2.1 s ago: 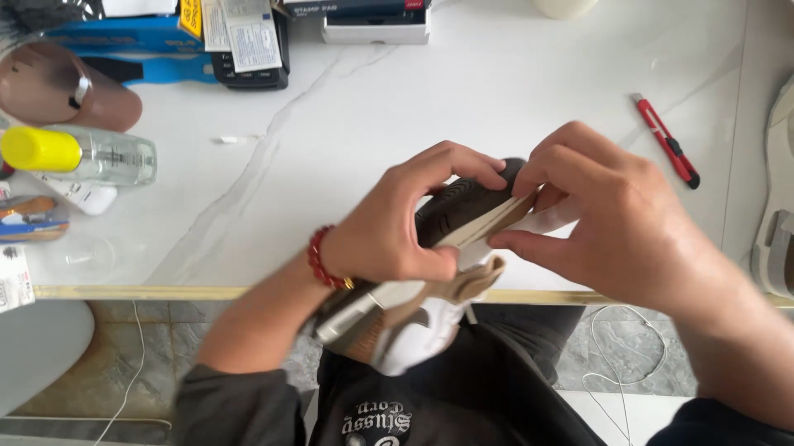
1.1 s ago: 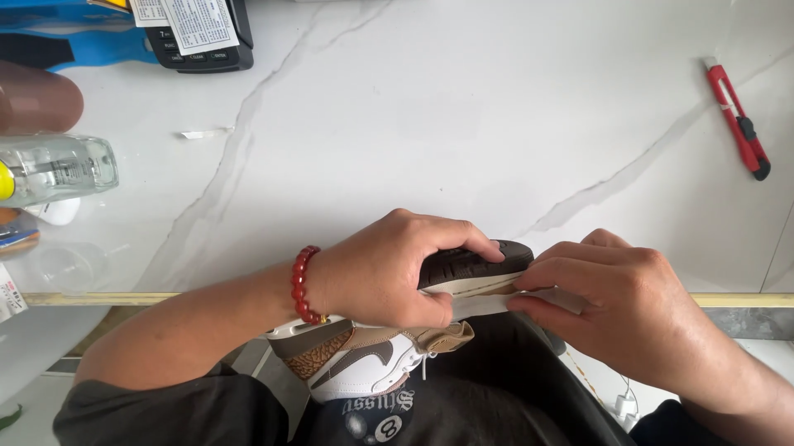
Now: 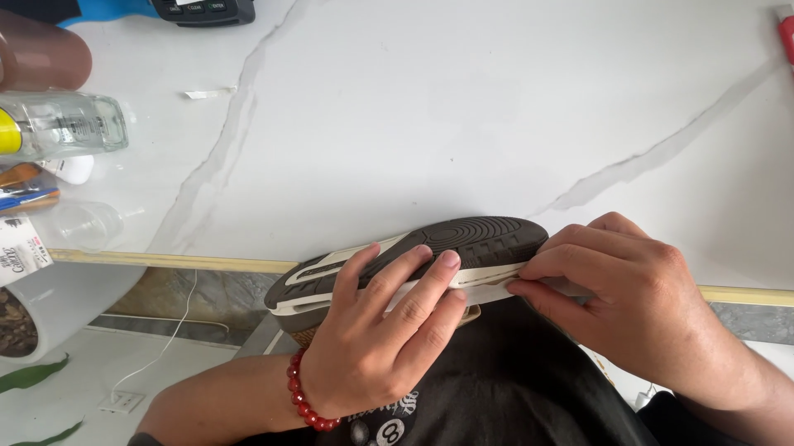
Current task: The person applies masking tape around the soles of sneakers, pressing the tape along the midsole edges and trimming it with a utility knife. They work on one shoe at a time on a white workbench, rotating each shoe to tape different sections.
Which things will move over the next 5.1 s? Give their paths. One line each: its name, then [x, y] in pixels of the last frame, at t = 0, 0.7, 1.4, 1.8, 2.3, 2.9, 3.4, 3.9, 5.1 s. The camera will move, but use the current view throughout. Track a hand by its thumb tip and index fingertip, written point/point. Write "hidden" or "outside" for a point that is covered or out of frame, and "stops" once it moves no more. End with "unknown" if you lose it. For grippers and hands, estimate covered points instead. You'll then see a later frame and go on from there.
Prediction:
white and brown sneaker with dark sole: [403, 279] [404, 277] [402, 282] [398, 285] [394, 285] [398, 281] [401, 281] [393, 285] [385, 282]
left hand: [461, 318]/[454, 291] [463, 315]/[458, 290] [465, 317]/[459, 293] [455, 315]/[466, 292] [446, 314]/[460, 288] [439, 310]/[456, 286] [448, 309]/[463, 287] [468, 310]/[471, 284] [451, 306]/[475, 276]
right hand: [518, 291]/[527, 278] [522, 300]/[532, 284] [521, 296]/[528, 278] [520, 289]/[535, 277] [523, 280]/[531, 270] [532, 292]/[539, 283] [536, 298]/[540, 288] [531, 286]/[537, 275] [520, 271]/[541, 252]

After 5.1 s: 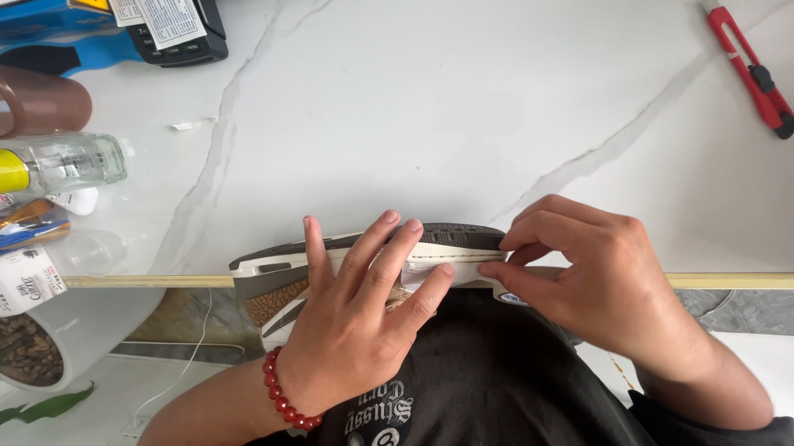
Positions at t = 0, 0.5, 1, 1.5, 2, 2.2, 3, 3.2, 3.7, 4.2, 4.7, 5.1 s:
white and brown sneaker with dark sole: [362, 279] [366, 281] [371, 277] [371, 259] [366, 254] [360, 256] [362, 253] [363, 253] [355, 256] stops
narrow masking tape roll: [521, 290] [546, 280] [571, 270] [559, 283] [551, 294] [545, 293] [541, 299] [543, 305] [531, 306] [534, 307] [539, 304] [540, 299]
left hand: [428, 301]/[446, 271] [418, 305]/[449, 264] [432, 298]/[446, 270] [437, 284]/[460, 261] [451, 283]/[464, 267] [454, 286]/[477, 265] [441, 289]/[420, 267] [443, 293]/[415, 265] [439, 293]/[426, 266] [435, 290]/[443, 271] [439, 286]/[431, 267] [437, 285]/[450, 270]
right hand: [493, 266]/[512, 246] [521, 297]/[525, 269] [546, 291]/[507, 269] [520, 291]/[505, 280] [513, 298]/[505, 282] [516, 297]/[507, 279] [515, 304]/[504, 286] [518, 308]/[504, 288] [511, 307]/[496, 288] [515, 308]/[498, 287] [516, 306]/[500, 287] [514, 295]/[500, 281]

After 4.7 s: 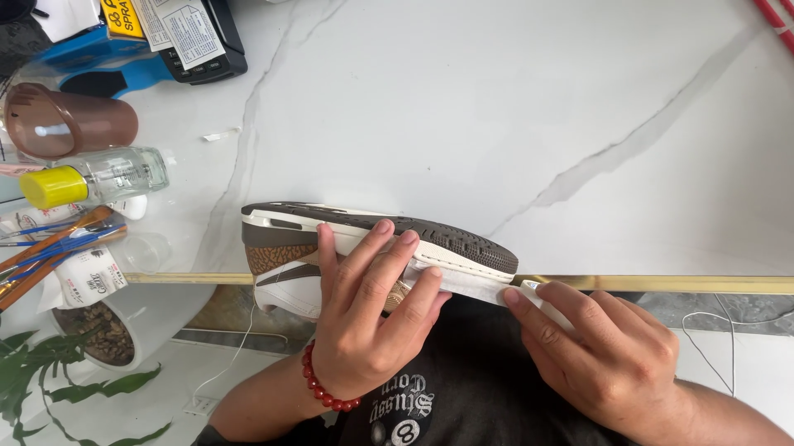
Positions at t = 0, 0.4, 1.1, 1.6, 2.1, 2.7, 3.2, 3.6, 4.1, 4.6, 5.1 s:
white and brown sneaker with dark sole: [370, 260] [367, 264] [366, 263] [367, 261] [369, 255] [370, 250] [372, 252] [373, 254] [369, 259] [419, 281] [468, 434]
narrow masking tape roll: [551, 308] [551, 303] [547, 304] [547, 307] hidden hidden hidden hidden hidden [568, 314] outside
left hand: [448, 290]/[436, 272] [446, 288]/[456, 274] [454, 289]/[465, 277] [452, 288]/[471, 273] [461, 278]/[477, 262] [468, 280]/[477, 271] [462, 276]/[475, 272] [470, 282]/[478, 276] [459, 280]/[494, 281] [457, 306]/[473, 266] [473, 444]/[454, 443]
right hand: [530, 310]/[508, 291] [526, 299]/[508, 285] [527, 303]/[501, 285] [519, 310]/[503, 284] [506, 310]/[502, 275] [501, 314]/[503, 282] [504, 312]/[508, 279] [505, 319]/[505, 289] [502, 315]/[504, 285] [522, 319]/[516, 300] outside/[573, 444]

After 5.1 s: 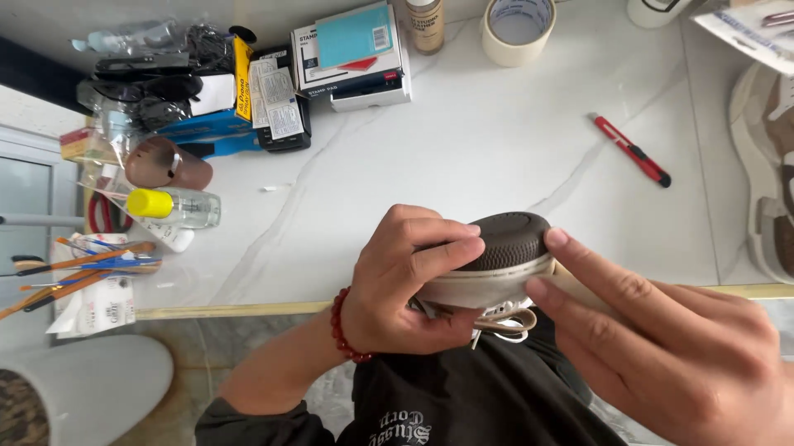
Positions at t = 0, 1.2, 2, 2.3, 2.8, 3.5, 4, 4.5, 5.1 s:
white and brown sneaker with dark sole: [478, 270] [429, 341] [422, 345] [417, 345] [408, 360] [393, 400] [385, 408] [360, 405] [369, 411]
narrow masking tape roll: [583, 292] [587, 371] [634, 342] [650, 341] [580, 343] [536, 341] [540, 333] [523, 334] [530, 327]
left hand: [477, 304]/[474, 248] [416, 357]/[466, 327] [395, 351]/[459, 330] [395, 355]/[454, 332] [388, 364]/[436, 357] [365, 387]/[400, 372] [369, 392]/[388, 379] [340, 380]/[341, 385] [357, 385]/[351, 387]
right hand: [559, 327]/[542, 293] [556, 393]/[521, 360] [583, 421]/[527, 356] [588, 407]/[528, 352] [542, 414]/[500, 356] [509, 410]/[478, 368] [508, 415]/[470, 365] [507, 396]/[456, 359] [512, 383]/[461, 355]

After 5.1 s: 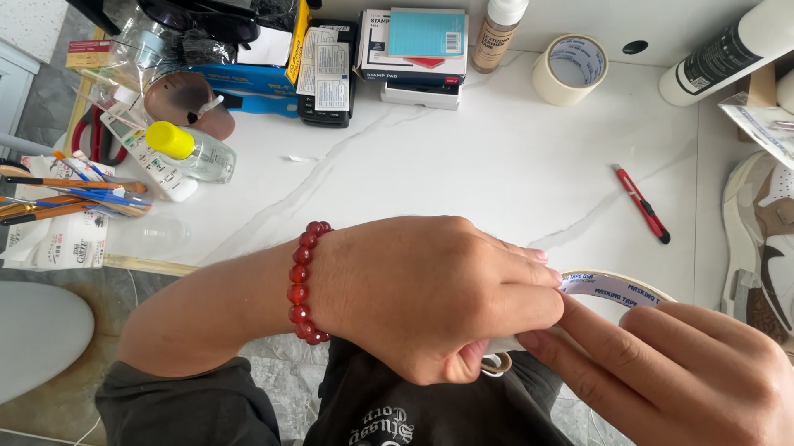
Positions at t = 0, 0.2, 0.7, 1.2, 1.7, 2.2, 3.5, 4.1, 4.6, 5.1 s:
white and brown sneaker with dark sole: [499, 349] [497, 333] [491, 333] [486, 334] [483, 345] [483, 324] [446, 308] [436, 298] [441, 275] [441, 276]
narrow masking tape roll: [613, 306] [607, 307] [603, 305] [601, 316] [588, 315] [585, 310] [548, 325] [508, 327] [515, 315] [512, 315]
left hand: [470, 332]/[494, 320] [464, 322]/[481, 311] [473, 338]/[478, 328] [477, 337]/[474, 328] [470, 347]/[473, 339] [487, 317]/[486, 306] [456, 329]/[442, 306] [435, 310]/[431, 306] [445, 305]/[436, 283] [467, 310]/[421, 263]
right hand: [581, 360]/[539, 331] [578, 359]/[534, 328] [575, 352]/[531, 328] [571, 368]/[525, 349] [560, 361]/[517, 341] [559, 353]/[523, 325] [524, 363]/[493, 326] [495, 367]/[469, 311] [486, 350]/[465, 293] [485, 351]/[468, 295]

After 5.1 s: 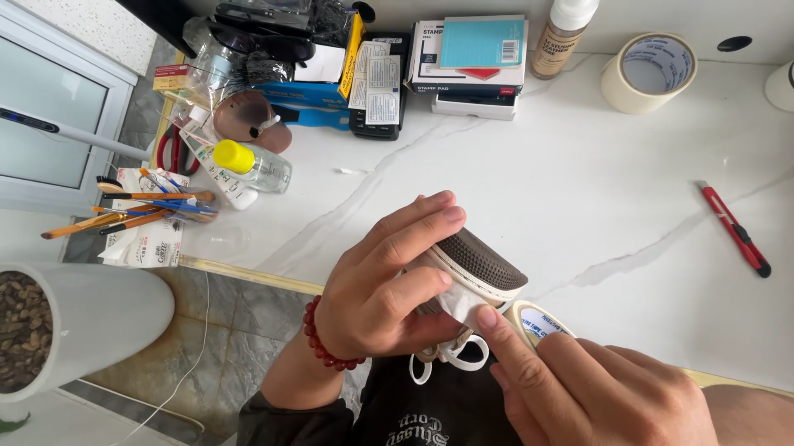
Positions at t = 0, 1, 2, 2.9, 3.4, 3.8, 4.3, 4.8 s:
white and brown sneaker with dark sole: [462, 287] [455, 281] [457, 262] [460, 251] [460, 244] [460, 240] [459, 242] [457, 235]
narrow masking tape roll: [543, 332] [537, 325] [538, 312] [533, 303] [532, 293] [521, 292] [516, 290] hidden
left hand: [488, 324]/[439, 274] [479, 310]/[453, 281] [462, 280]/[452, 263] [454, 259]/[453, 241] [450, 260]/[444, 227] [464, 250]/[440, 221] [471, 251]/[440, 219] [466, 244]/[433, 213]
right hand: [513, 366]/[495, 307] [507, 354]/[484, 298] [514, 343]/[488, 279] [506, 341]/[483, 269] [501, 331]/[479, 257] [501, 331]/[481, 261] [495, 326]/[476, 258] [489, 321]/[478, 258]

